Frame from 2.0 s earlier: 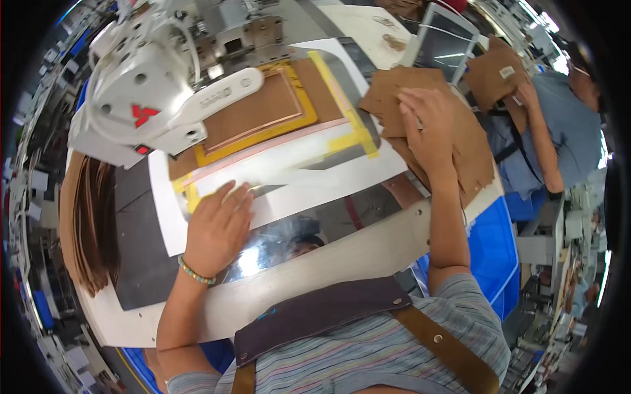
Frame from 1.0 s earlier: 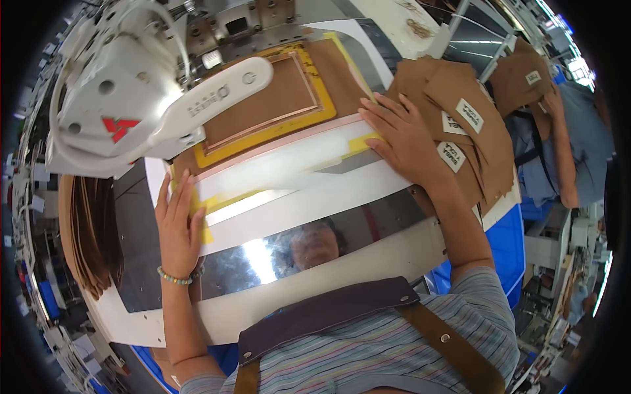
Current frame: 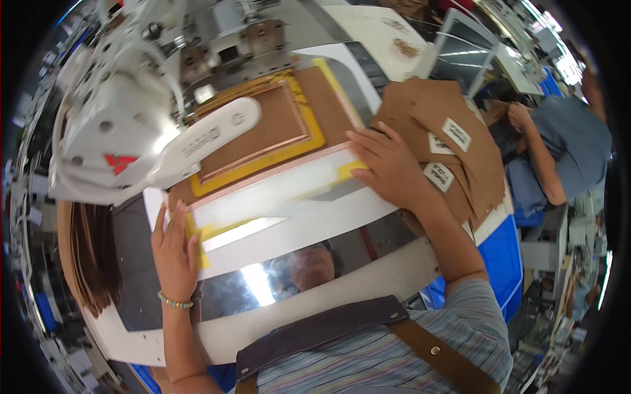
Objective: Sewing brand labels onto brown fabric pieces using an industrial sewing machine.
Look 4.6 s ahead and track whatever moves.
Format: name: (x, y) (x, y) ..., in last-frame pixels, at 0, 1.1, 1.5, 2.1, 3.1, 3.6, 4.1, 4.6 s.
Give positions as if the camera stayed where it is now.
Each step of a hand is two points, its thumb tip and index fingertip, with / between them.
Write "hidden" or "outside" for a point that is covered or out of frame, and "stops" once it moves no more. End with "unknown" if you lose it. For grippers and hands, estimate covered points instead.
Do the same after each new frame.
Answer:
brown pocket piece with label: (456, 136) (456, 136) (456, 136) (456, 136) (456, 136) (453, 129) (386, 99) (242, 130)
left hand: (193, 235)/(185, 205) (191, 231)/(177, 201) (191, 231)/(176, 202) (195, 229)/(179, 201) (189, 228)/(178, 201) (167, 233)/(155, 211) (170, 225)/(164, 206) (186, 182)/(186, 172)
right hand: (356, 174)/(351, 146) (359, 166)/(353, 146) (357, 168)/(350, 148) (361, 165)/(354, 144) (347, 170)/(337, 146) (459, 109)/(464, 99) (385, 86)/(392, 85) (237, 127)/(231, 125)

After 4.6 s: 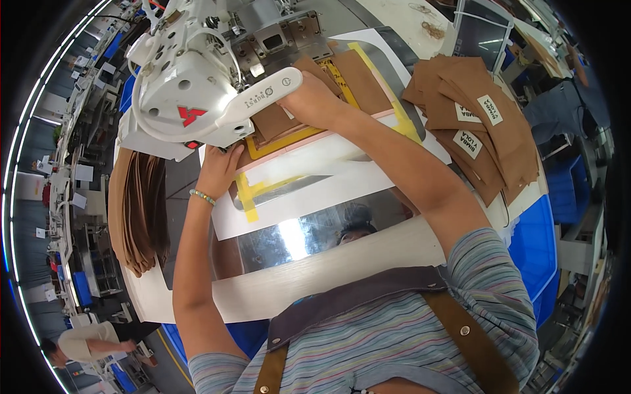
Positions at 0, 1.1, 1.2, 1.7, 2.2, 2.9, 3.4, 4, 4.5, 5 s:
large brown fabric panel: (301, 116) (301, 116) (301, 116) (301, 116) (301, 116) (301, 116) (301, 116) (310, 132) (314, 146) (309, 145)
brown pocket piece with label: (289, 106) (285, 114) (284, 114) (297, 105) (296, 103) (294, 99) (295, 99) (296, 136) (305, 149) (309, 147)
left hand: (239, 152)/(238, 144) (248, 135)/(255, 114) (244, 136)/(251, 117) (239, 139)/(239, 123) (237, 139)/(240, 121) (232, 127)/(235, 111) (227, 134)/(230, 119) (225, 147)/(223, 137) (238, 178)/(240, 164) (277, 179)/(281, 154)
right hand: (284, 104)/(279, 103) (284, 109)/(284, 110) (283, 109)/(280, 109) (277, 132)/(259, 140) (276, 134)/(262, 144) (270, 133)/(257, 140) (270, 119)/(260, 119) (276, 130)/(262, 132) (289, 140)/(278, 142) (353, 133)/(341, 118)

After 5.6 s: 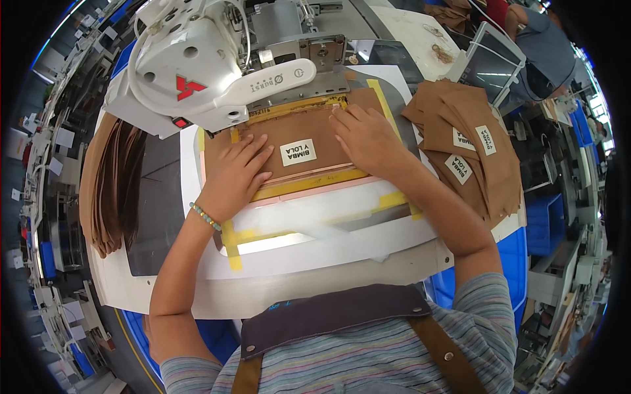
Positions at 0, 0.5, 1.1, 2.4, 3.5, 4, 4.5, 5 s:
large brown fabric panel: (294, 146) (283, 149) (255, 157) (215, 169) (213, 151) (213, 140) (216, 131) (221, 128)
brown pocket piece with label: (296, 149) (289, 148) (261, 151) (225, 159) (221, 148) (217, 136) (222, 127) (220, 126)
translucent plastic strip: (345, 239) (345, 239) (345, 239) (345, 239) (345, 239) (345, 239) (345, 239) (318, 209)
left hand: (264, 175)/(269, 148) (281, 169)/(285, 143) (279, 169)/(281, 142) (229, 195)/(233, 167) (245, 190)/(252, 159) (241, 163)/(249, 136) (221, 144)/(226, 128) (160, 152)/(151, 137)
right hand: (340, 139)/(335, 126) (329, 137)/(324, 126) (299, 147)/(291, 131) (273, 193)/(255, 177) (270, 195)/(255, 173) (277, 170)/(269, 151) (280, 164)/(274, 154) (283, 235)/(265, 230)

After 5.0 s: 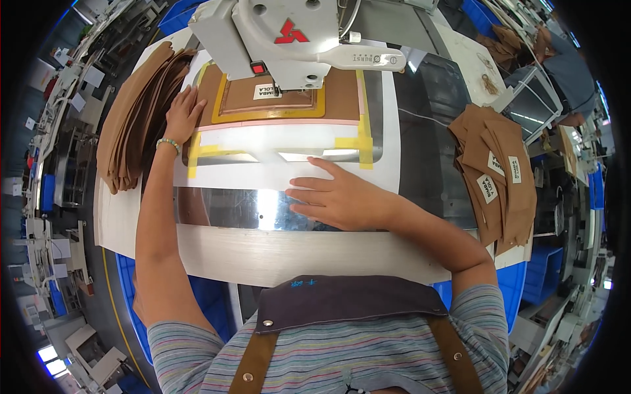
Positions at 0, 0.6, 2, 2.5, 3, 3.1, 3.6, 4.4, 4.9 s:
large brown fabric panel: (274, 95) (308, 92) (116, 265) (154, 296) hidden hidden hidden (145, 297) (145, 297)
brown pocket piece with label: (268, 94) (308, 87) (126, 260) (160, 303) hidden hidden hidden (159, 308) (159, 308)
translucent plastic strip: (307, 186) (322, 158) (372, 147) (372, 151) (367, 146) (364, 147) (368, 158) (383, 159) (383, 159)
left hand: (202, 103)/(195, 87) (233, 95)/(223, 89) (117, 308)/(118, 313) (152, 316)/(137, 321) (153, 231)/(151, 220) (210, 194)/(209, 170) (342, 154)/(341, 153) (308, 150)/(299, 119) (312, 144)/(295, 111)
right hand: (318, 209)/(301, 200) (342, 164)/(341, 148) (396, 136)/(396, 135) (392, 141)/(389, 137) (367, 146)/(366, 142) (364, 147)/(363, 143) (365, 156)/(362, 150) (336, 101)/(335, 100) (367, 94)/(365, 93)

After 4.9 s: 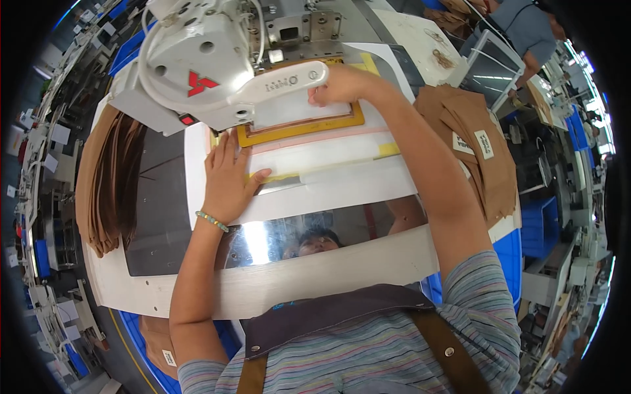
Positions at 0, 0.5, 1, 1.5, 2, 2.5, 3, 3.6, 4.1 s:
large brown fabric panel: hidden hidden hidden (89, 182) (93, 167) (104, 166) (169, 170) (241, 131) (304, 103)
right hand: (312, 105)/(312, 103) (339, 107)/(334, 102) (345, 112)/(344, 113) (396, 113)/(394, 113) (410, 150)/(407, 148) (318, 182)/(309, 177) (236, 174)/(227, 169) (315, 148)/(315, 147) (380, 143)/(383, 124)

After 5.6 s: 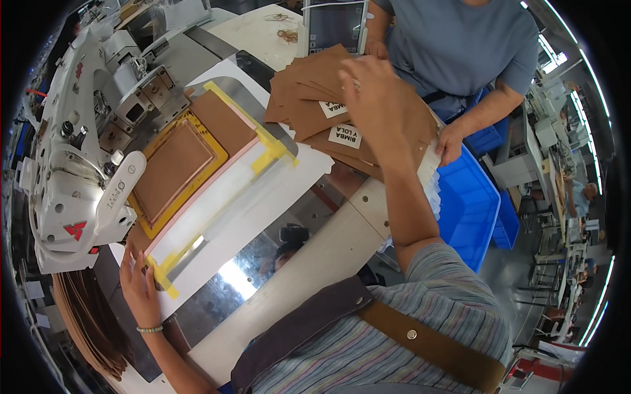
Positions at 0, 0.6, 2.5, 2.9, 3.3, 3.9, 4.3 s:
brown pocket piece with label: (360, 87) (168, 151) (174, 163) stops
left hand: (146, 270)/(140, 252) (128, 247)/(121, 234) (116, 202)/(119, 188) (116, 198)/(120, 184) (120, 198)/(121, 187) (124, 200)/(124, 184) (121, 195)/(122, 179)
right hand: (337, 85)/(342, 77) (185, 139)/(175, 136) (167, 206)/(157, 219) (168, 205)/(157, 219) (167, 201)/(157, 212) (165, 206)/(157, 215) (164, 201)/(155, 212)

